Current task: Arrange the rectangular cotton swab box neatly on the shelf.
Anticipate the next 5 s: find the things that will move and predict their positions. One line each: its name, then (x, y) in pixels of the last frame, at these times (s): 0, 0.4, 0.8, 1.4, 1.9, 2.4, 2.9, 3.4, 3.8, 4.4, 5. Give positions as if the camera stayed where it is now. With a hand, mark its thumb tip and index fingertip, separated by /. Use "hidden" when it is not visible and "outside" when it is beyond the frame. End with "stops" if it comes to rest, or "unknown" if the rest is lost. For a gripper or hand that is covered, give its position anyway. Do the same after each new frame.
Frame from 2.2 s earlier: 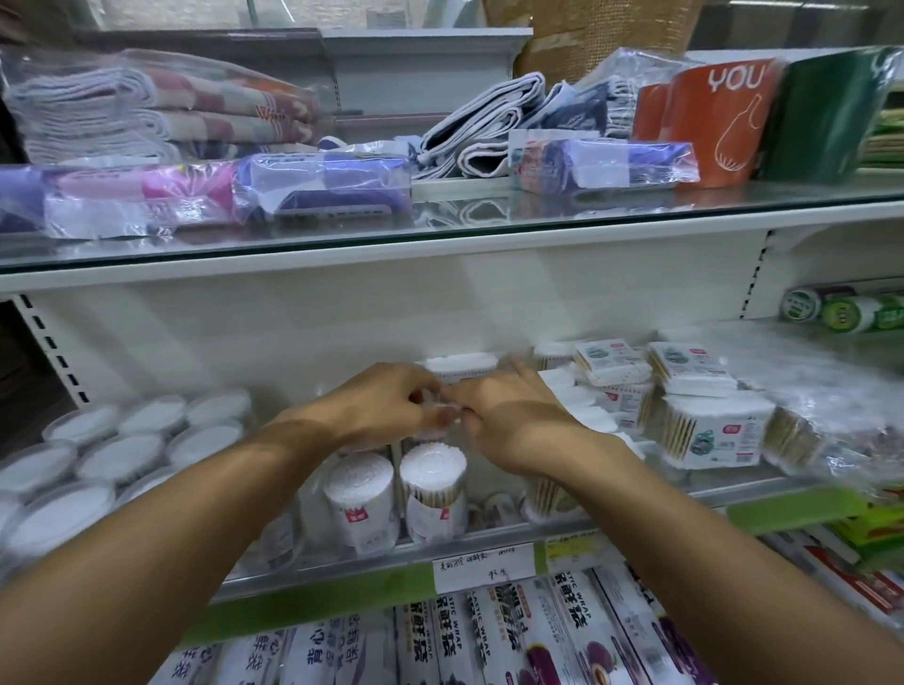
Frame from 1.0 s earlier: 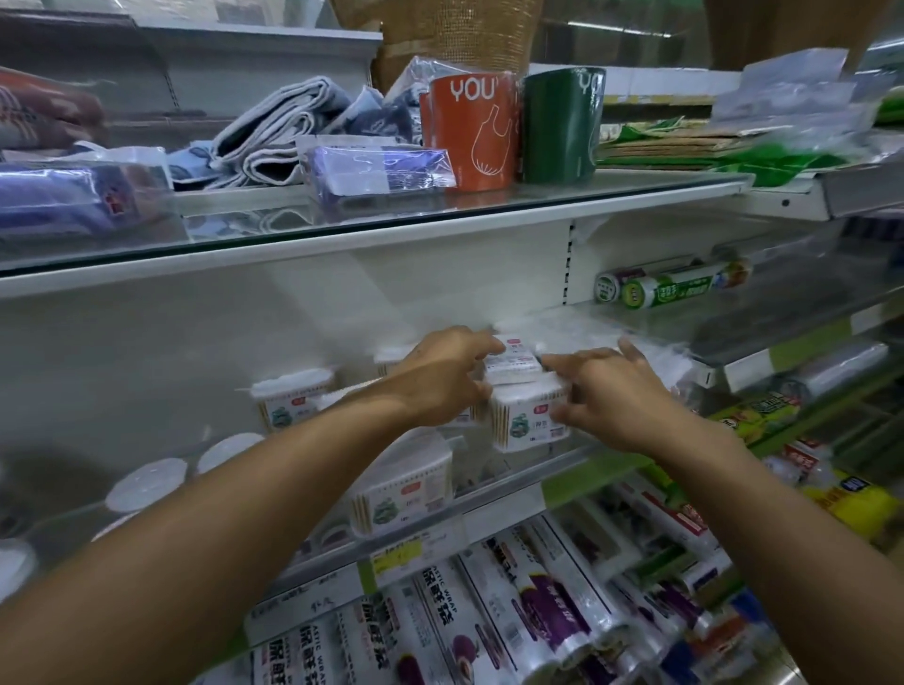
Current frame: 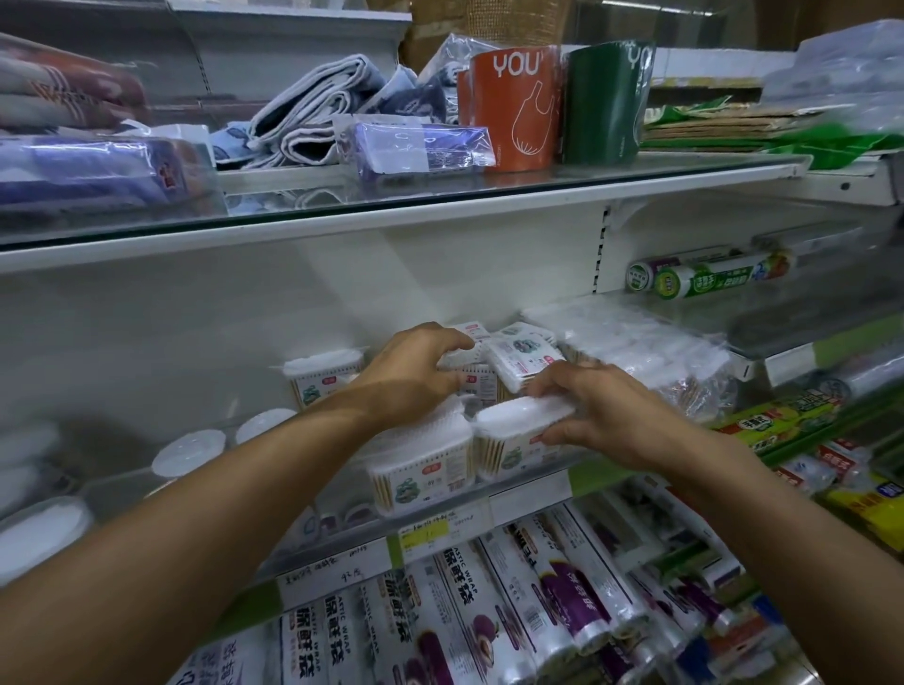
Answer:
flat cotton swab packet: (524, 354) (524, 354) (538, 351) (465, 300) (456, 327) stops
round cotton swab tub: hidden hidden hidden (536, 369) (536, 369) (531, 362) (534, 376) (539, 355) (513, 294) (409, 292) (251, 321)
left hand: (464, 370)/(472, 337) (481, 366)/(491, 332) (512, 379)/(536, 349) (439, 309)/(443, 297) (434, 351)/(448, 309) (434, 354)/(447, 309) (429, 357)/(446, 305) (431, 336)/(442, 285) (493, 279)/(479, 253) (385, 311)/(378, 286) (229, 332)/(221, 323)
right hand: (539, 438)/(526, 389) (535, 423)/(529, 392) (557, 375)/(541, 342) (568, 337)/(555, 321) (528, 348)/(537, 321) (526, 371)/(528, 334) (526, 387)/(516, 343) (539, 371)/(527, 322) (507, 326)/(504, 247) (424, 295)/(431, 246) (267, 321)/(254, 281)

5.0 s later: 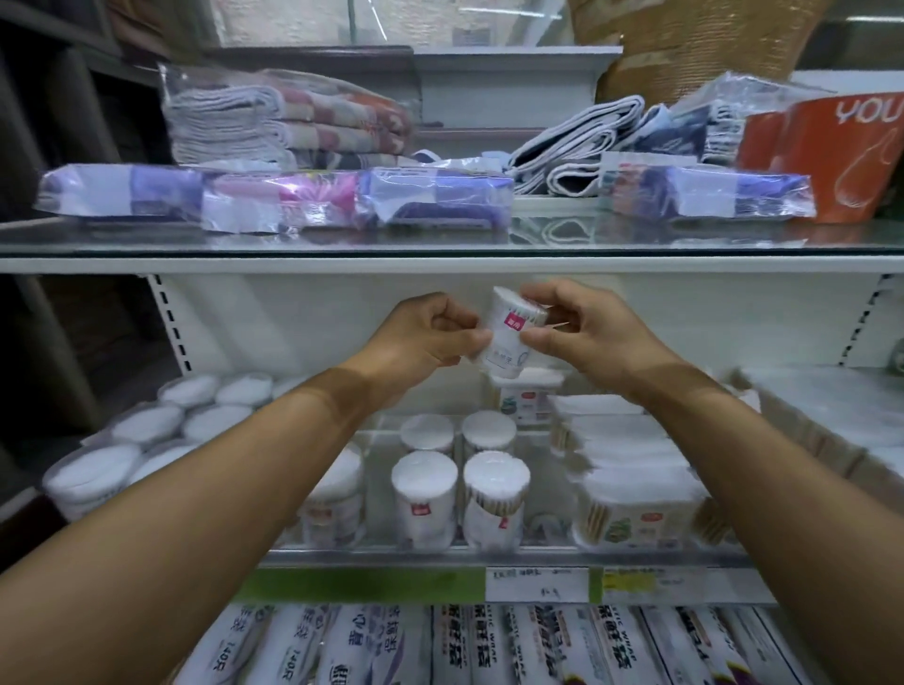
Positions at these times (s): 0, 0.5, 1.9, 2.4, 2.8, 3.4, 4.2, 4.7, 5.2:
flat cotton swab packet: (666, 373) (666, 373) (666, 373) (666, 373) (668, 375) (669, 327) (670, 382) (664, 385) (662, 383)
flat cotton swab packet: (696, 402) (696, 402) (696, 402) (696, 402) (699, 399) (778, 352) (782, 387) (775, 406) (775, 406)
round cotton swab tub: (510, 332) (445, 361) hidden hidden hidden hidden hidden hidden hidden
left hand: (489, 338)/(479, 327) (429, 360)/(440, 326) (501, 371)/(514, 339) (613, 371)/(616, 331) (659, 388)/(668, 353) (657, 331)/(665, 319) (656, 384)/(660, 370) (625, 390)/(649, 374) (621, 385)/(648, 373)
right hand: (523, 334)/(517, 296) (457, 362)/(458, 332) (537, 371)/(520, 341) (679, 351)/(671, 314) (695, 417)/(708, 340) (772, 361)/(776, 334) (750, 424)/(774, 420) (688, 379)/(710, 375) (680, 387)/(708, 372)

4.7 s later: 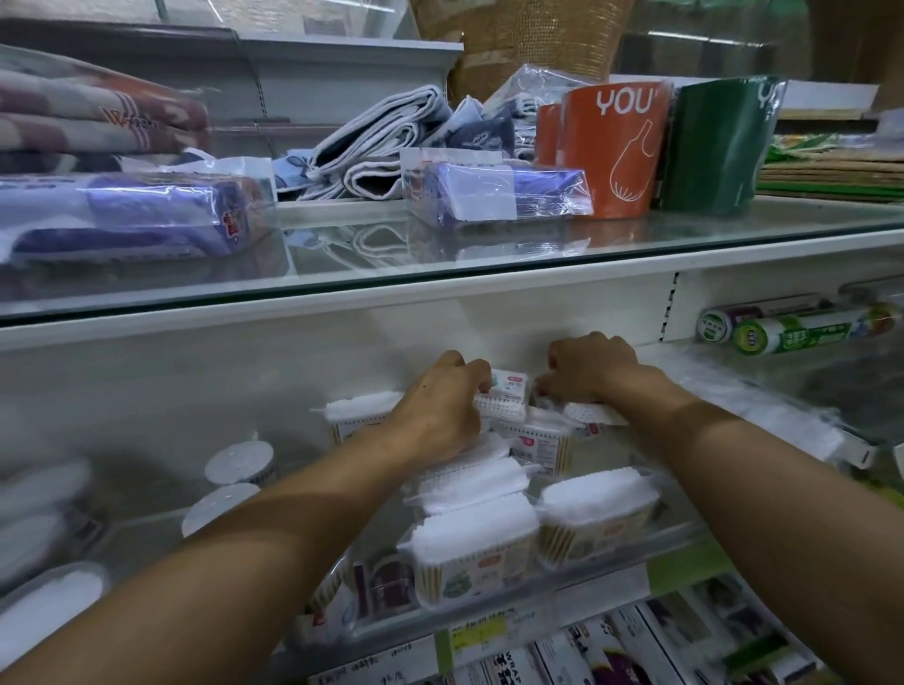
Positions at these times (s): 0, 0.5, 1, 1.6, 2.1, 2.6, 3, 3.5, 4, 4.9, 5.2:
round cotton swab tub: hidden (546, 389) (553, 334) (503, 343) (406, 357) (310, 377) (288, 379) (289, 419) (306, 446) stops
left hand: (467, 407)/(489, 384) (463, 402)/(488, 384) (475, 389)/(488, 356) (486, 372)/(478, 314) (377, 394)/(378, 331) (280, 427)/(287, 352) (254, 392)/(255, 327) (292, 417)/(317, 371) (298, 454)/(333, 428) (416, 408)/(439, 374) (452, 422)/(452, 384)
right hand: (532, 379)/(553, 371) (525, 390)/(551, 367) (545, 332)/(566, 293) (539, 316)/(534, 295) (448, 335)/(436, 313) (351, 365)/(344, 324) (330, 398)/(319, 347) (291, 411)/(286, 363) (312, 442)/(309, 415) (430, 387)/(430, 359) (526, 399)/(513, 378)

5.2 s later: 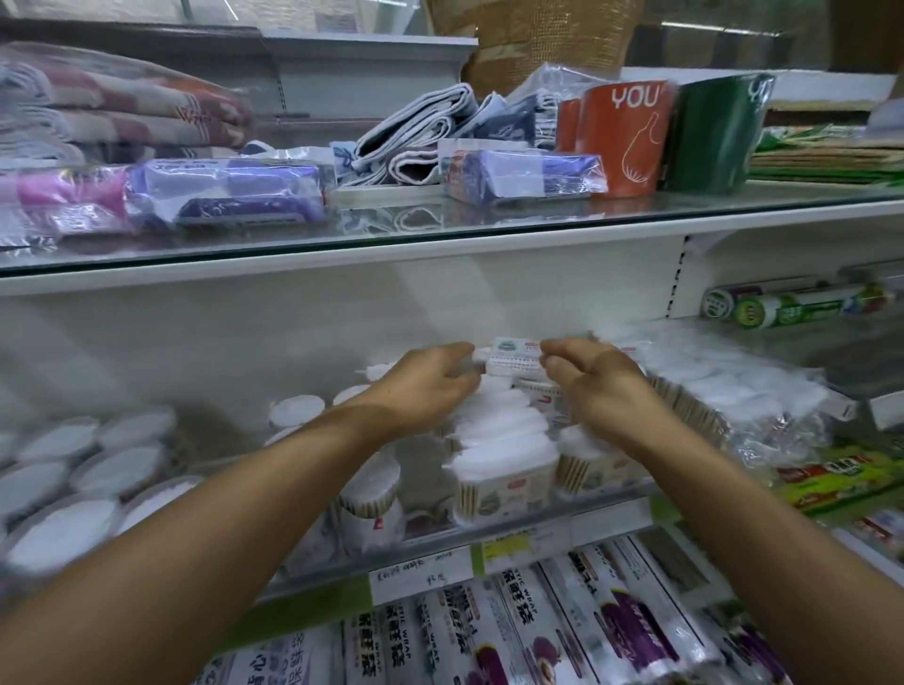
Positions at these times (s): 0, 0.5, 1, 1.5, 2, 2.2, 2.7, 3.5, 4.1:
flat cotton swab packet: (514, 357) (514, 357) (514, 357) (514, 357) (514, 357) (528, 358) (527, 353) (563, 316) (632, 326)
flat cotton swab packet: (613, 362) (613, 362) (613, 362) (613, 362) (613, 362) (617, 362) (628, 334) (639, 309) (671, 335)
left hand: (484, 372)/(482, 344) (509, 489)/(489, 390) (505, 492)/(490, 398) (546, 472)/(524, 393) (523, 322)/(489, 319) (528, 327)/(490, 323) (518, 346)/(495, 330) (549, 334)/(545, 324) (626, 347)/(628, 325)
right hand: (547, 355)/(535, 339) (517, 403)/(511, 397) (559, 371)/(537, 369) (604, 455)/(585, 414) (666, 332)/(669, 339) (639, 337)/(659, 348) (646, 339)/(660, 311) (654, 326)/(647, 312) (687, 353)/(688, 326)

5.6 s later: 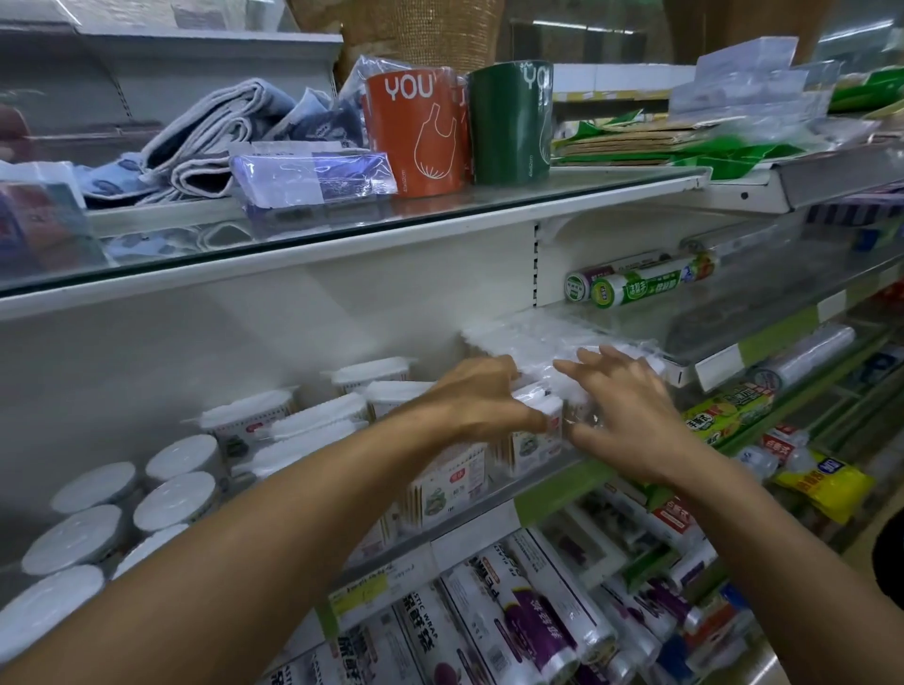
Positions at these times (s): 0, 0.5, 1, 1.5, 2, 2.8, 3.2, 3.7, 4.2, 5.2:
flat cotton swab packet: (460, 398) (460, 398) (471, 392) (472, 377) (467, 344) (511, 396) stops
rectangular cotton swab box: (401, 398) (401, 398) (401, 398) (401, 398) (401, 398) (401, 398) (401, 398) (401, 398) (399, 410) (412, 421)
left hand: (556, 417)/(528, 395) (459, 377)/(455, 370) (459, 411)/(466, 389) (460, 381)/(474, 346) (448, 334)/(441, 316) (495, 395)/(496, 391) (446, 342)/(455, 335) (353, 375)/(363, 357) (297, 416)/(333, 414) (288, 415)/(350, 391)
right hand: (566, 423)/(554, 351) (539, 411)/(506, 344) (540, 408)/(508, 346) (539, 396)/(521, 341) (538, 378)/(521, 322) (528, 429)/(517, 401) (539, 427)/(505, 387) (418, 371)/(416, 342) (413, 415)/(416, 400) (442, 416)/(409, 399)

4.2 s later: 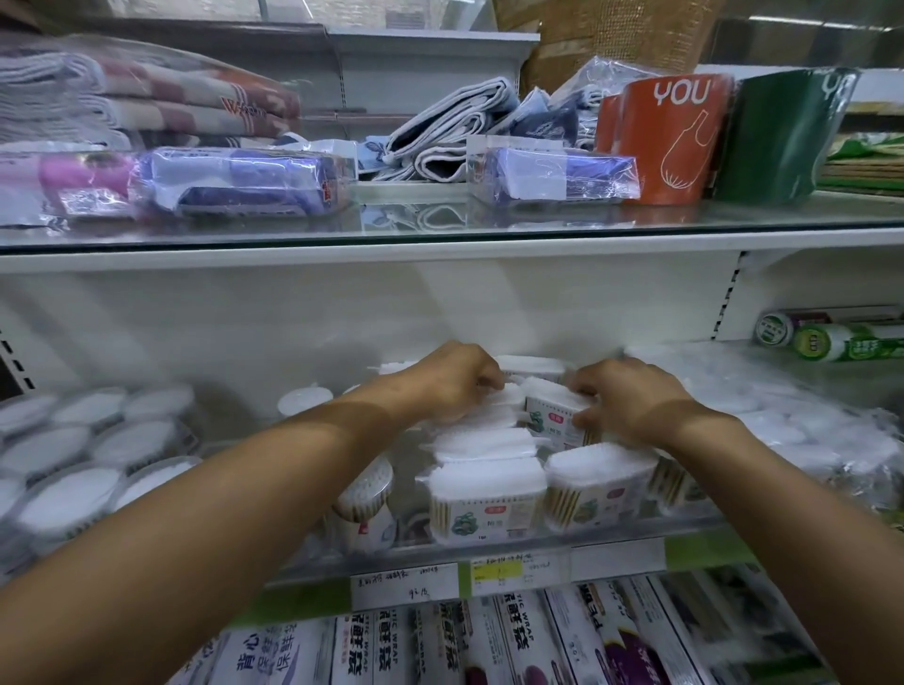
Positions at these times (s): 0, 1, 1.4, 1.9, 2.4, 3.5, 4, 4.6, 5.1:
rectangular cotton swab box: (559, 411) (571, 424) (580, 399) (583, 420) (581, 436) stops
rectangular cotton swab box: (530, 370) (530, 370) (530, 370) (530, 370) (530, 370) (566, 343) (576, 349) (573, 389) (567, 405)
left hand: (463, 389)/(492, 397) (458, 386)/(514, 379) (553, 379)/(564, 362) (562, 418)/(570, 394) (566, 407)/(560, 415) (523, 316)/(525, 315) (533, 311)/(539, 317) (531, 357)/(536, 362) (528, 396)/(532, 400)
right hand: (571, 419)/(576, 405) (604, 428)/(575, 403) (609, 375)/(584, 355) (615, 418)/(601, 396) (603, 413)/(607, 418) (589, 319)/(584, 307) (601, 324)/(597, 311) (600, 371)/(594, 358) (596, 405)/(591, 401)

